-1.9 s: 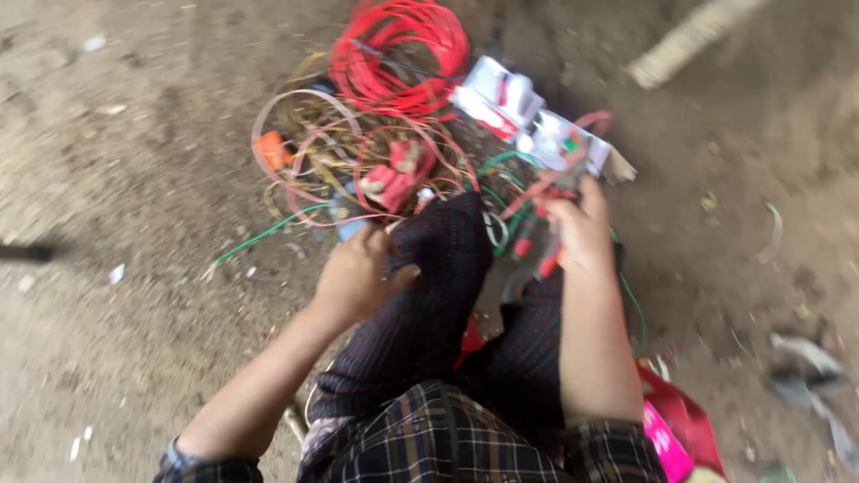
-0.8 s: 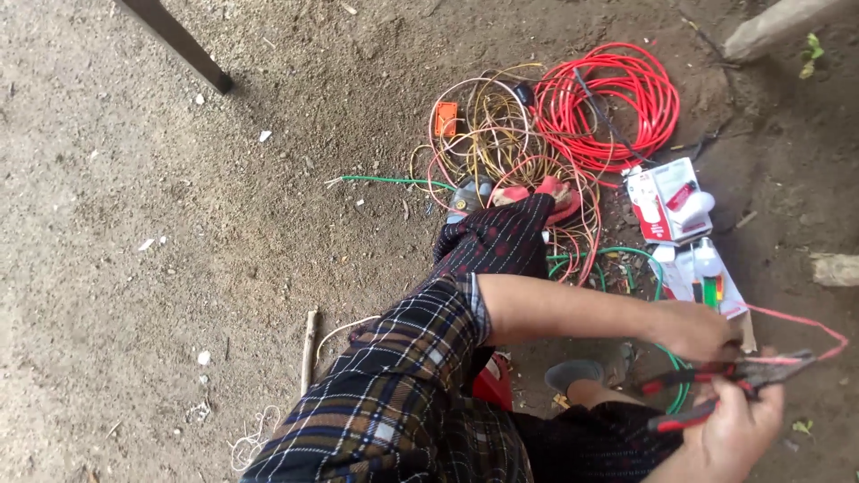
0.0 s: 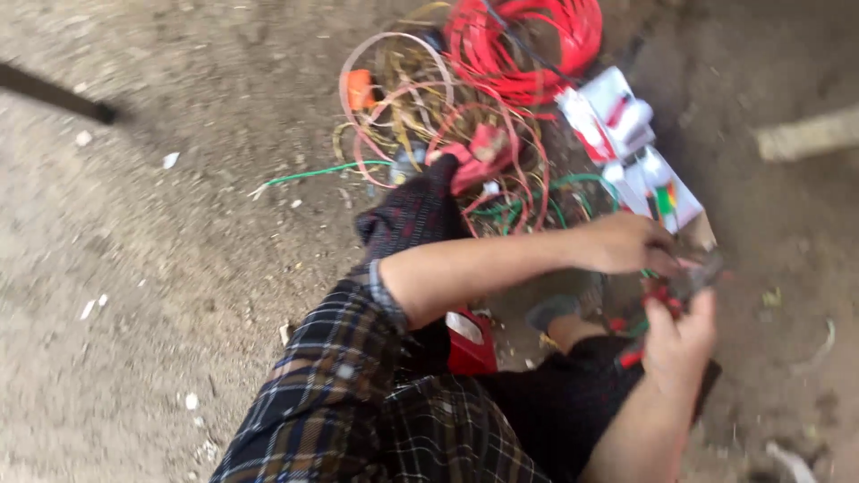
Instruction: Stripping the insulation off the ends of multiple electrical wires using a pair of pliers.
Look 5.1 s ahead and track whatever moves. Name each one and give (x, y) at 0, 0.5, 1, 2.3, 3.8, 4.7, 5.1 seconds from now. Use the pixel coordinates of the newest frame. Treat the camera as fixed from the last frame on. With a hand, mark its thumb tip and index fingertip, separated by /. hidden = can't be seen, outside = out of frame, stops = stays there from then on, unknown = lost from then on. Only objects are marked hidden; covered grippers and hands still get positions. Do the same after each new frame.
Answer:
pliers with red and black handles: (674, 298) (668, 283) (685, 285) (671, 284) (665, 289) (671, 253) (705, 260)
pink electrical wire: (698, 268) (701, 255) (700, 253) (685, 242) (687, 253) (688, 229) (707, 242)
left hand: (678, 271)/(662, 266) (667, 252)/(672, 264) (661, 243)/(665, 254) (653, 236)/(656, 244) (640, 246)/(648, 248) (662, 240)/(675, 244) (655, 245)/(661, 252)
right hand: (649, 294)/(680, 265) (641, 283)/(656, 269) (662, 294)/(681, 258) (656, 284)/(664, 255) (649, 288)/(660, 265) (647, 285)/(677, 243) (670, 276)/(703, 249)

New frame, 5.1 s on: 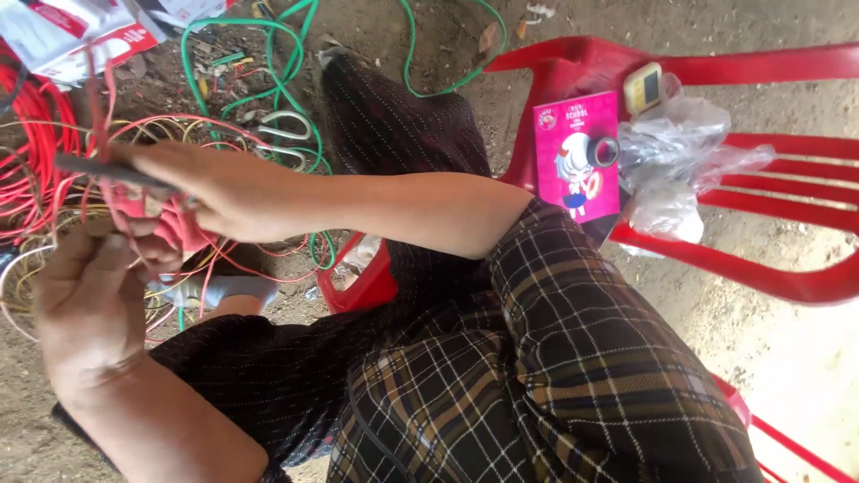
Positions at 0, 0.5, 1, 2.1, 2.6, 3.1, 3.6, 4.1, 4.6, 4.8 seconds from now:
pliers with red and black handles: (134, 176) (162, 251) (164, 256) (145, 268) (155, 286) (133, 261) (183, 258) (207, 260) (157, 258) (162, 262)
pink electrical wire: (103, 168) (102, 241) (32, 245) (35, 261) (72, 262) (73, 243) (101, 277) (111, 259) (105, 254) (86, 252)
left hand: (115, 242)/(132, 228) (131, 269)/(126, 278) (98, 283)/(106, 283) outside/(39, 288) (74, 289)/(65, 295) (95, 301)/(106, 291) (56, 327)/(67, 320) (107, 316)/(107, 316) (107, 280)/(139, 281) (86, 290)/(103, 288)
right hand: (168, 224)/(105, 189) (193, 263)/(110, 251) (171, 269)/(108, 245) (150, 275)/(90, 262) (158, 299)/(105, 281) (138, 271)/(70, 238) (166, 271)/(121, 235) (191, 265)/(157, 245) (164, 254)/(71, 227) (168, 264)/(82, 236)

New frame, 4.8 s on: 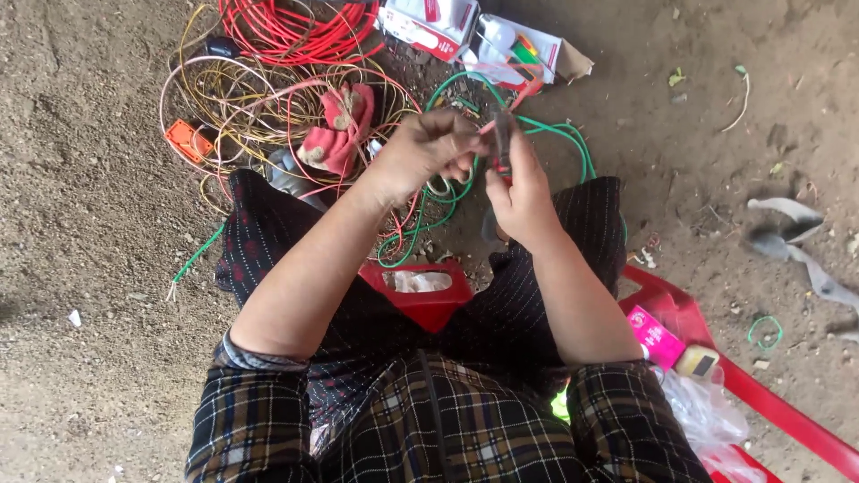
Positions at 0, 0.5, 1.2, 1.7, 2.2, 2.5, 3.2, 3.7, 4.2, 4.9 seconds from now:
pliers with red and black handles: (502, 164) (497, 171) (487, 172) (490, 183) (495, 170) (489, 173) (492, 173) (471, 178) (472, 180) (478, 176)
pink electrical wire: (494, 123) (483, 124) (481, 116) (470, 150) (481, 142) (476, 138) (469, 157) (456, 153) (454, 133) (466, 135)
left hand: (479, 140)/(477, 146) (468, 138)/(463, 133) (468, 150)/(464, 140) (447, 152)/(457, 173) (457, 151)/(459, 146) (458, 141)/(454, 138) (437, 160)/(432, 160) (436, 157)/(426, 154) (434, 133)/(413, 158) (453, 147)/(451, 170)
right hand: (490, 166)/(503, 115) (483, 175)/(481, 121) (472, 176)/(481, 133) (476, 185)/(470, 148) (477, 170)/(470, 148) (476, 176)/(467, 150) (481, 169)/(485, 125) (455, 187)/(443, 167) (460, 183)/(452, 139) (460, 172)/(462, 138)

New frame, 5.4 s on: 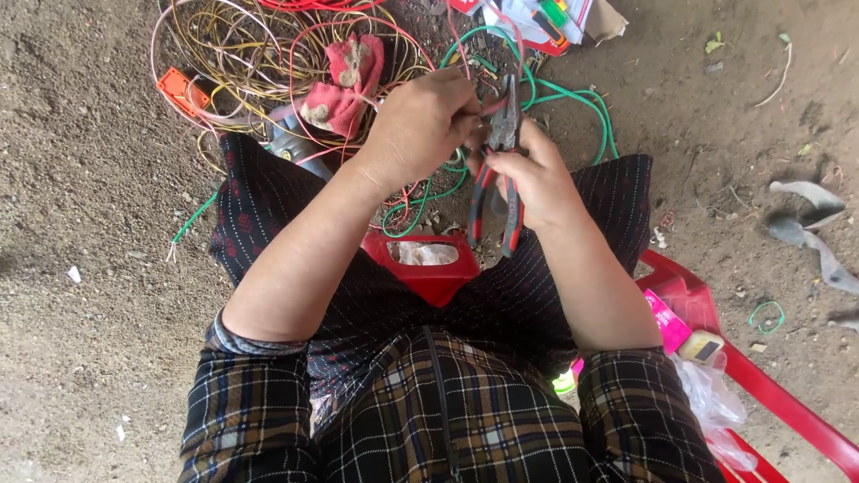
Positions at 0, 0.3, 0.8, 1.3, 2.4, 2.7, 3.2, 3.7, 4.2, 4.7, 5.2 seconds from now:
pliers with red and black handles: (501, 156) (497, 156) (507, 153) (493, 155) (507, 157) (528, 140) (540, 138) (518, 151) (512, 151) (504, 161) (522, 147)
pink electrical wire: (494, 107) (489, 115) (492, 115) (487, 109) (511, 99) (529, 105) (534, 95) (509, 81) (451, 26) (493, 100) (506, 95)
left hand: (463, 117)/(464, 117) (477, 125)/(467, 119) (468, 122)/(456, 134) (474, 110)/(459, 109) (510, 109)/(493, 122) (506, 127)/(501, 141) (466, 100)/(480, 106) (473, 69)/(479, 93) (445, 46)/(434, 61) (497, 119)/(484, 119) (466, 117)/(473, 125)
right hand: (490, 158)/(482, 115) (483, 160)/(478, 131) (496, 153)/(484, 122) (474, 162)/(468, 128) (490, 152)/(492, 127) (521, 132)/(526, 87) (526, 133)/(535, 87) (505, 150)/(499, 120) (499, 154)/(496, 108) (489, 161)/(484, 119) (510, 149)/(507, 96)

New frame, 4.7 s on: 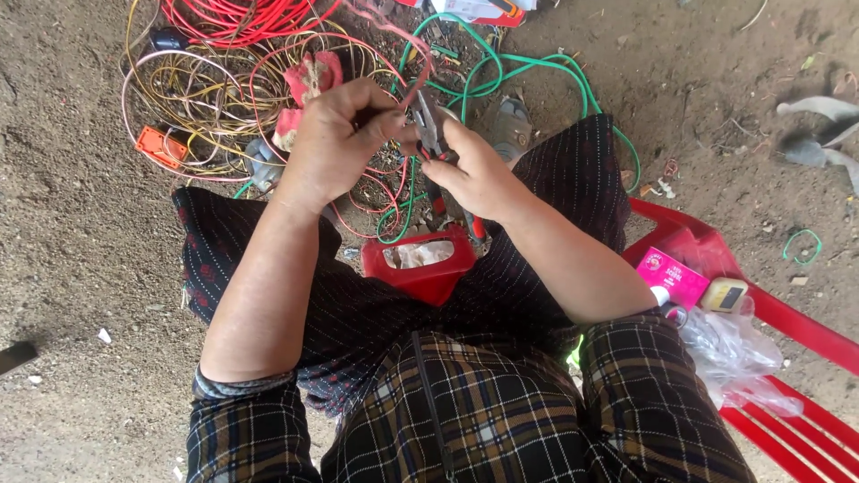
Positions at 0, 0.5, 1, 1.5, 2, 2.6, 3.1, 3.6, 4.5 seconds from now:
pliers with red and black handles: (439, 158) (453, 141) (438, 149) (428, 155) (435, 150) (432, 155) (427, 159) (420, 163) (445, 144)
pink electrical wire: (407, 102) (422, 93) (400, 86) (409, 107) (405, 98) (402, 114) (391, 119) (393, 112) (406, 98)
left hand: (412, 121)/(398, 124) (388, 124)/(397, 131) (363, 86)/(363, 95) (391, 107)/(387, 120) (383, 124)/(384, 127) (375, 122)/(381, 145) (375, 125)/(381, 139) (387, 120)/(385, 127) (386, 114)/(383, 124)
right hand: (423, 162)/(408, 122) (442, 145)/(427, 93) (424, 149)/(413, 105) (416, 162)/(397, 120) (426, 157)/(405, 115) (425, 163)/(397, 107) (411, 162)/(392, 130) (407, 170)/(390, 122) (432, 149)/(420, 98)

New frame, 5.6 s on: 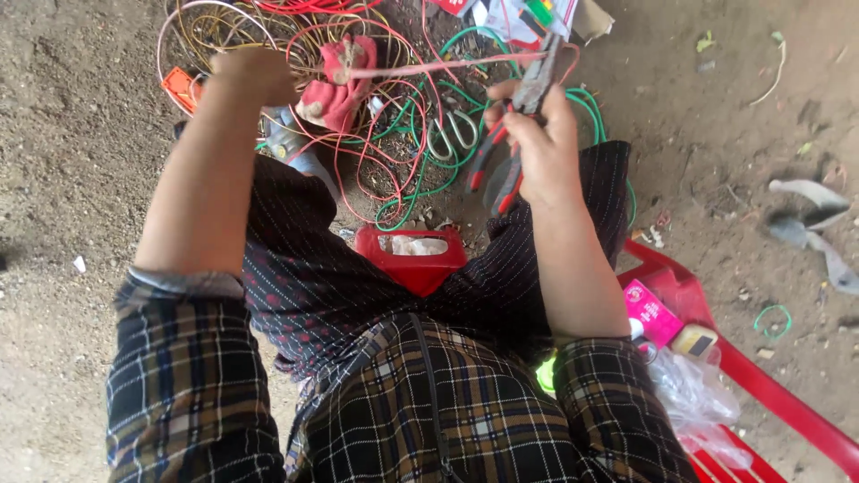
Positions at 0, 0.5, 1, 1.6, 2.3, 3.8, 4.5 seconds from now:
pliers with red and black handles: (519, 121) (523, 134) (524, 139) (476, 144) (487, 141) (476, 139) (465, 147)
pink electrical wire: (450, 64) (450, 14) (430, 64) (447, 98) (463, 100) (457, 101) (448, 105)
right hand: (510, 113)/(519, 62) (515, 128)/(521, 67) (514, 133)/(520, 82) (462, 140)/(451, 111) (475, 144)/(468, 102) (464, 151)/(452, 120) (455, 154)/(440, 116)

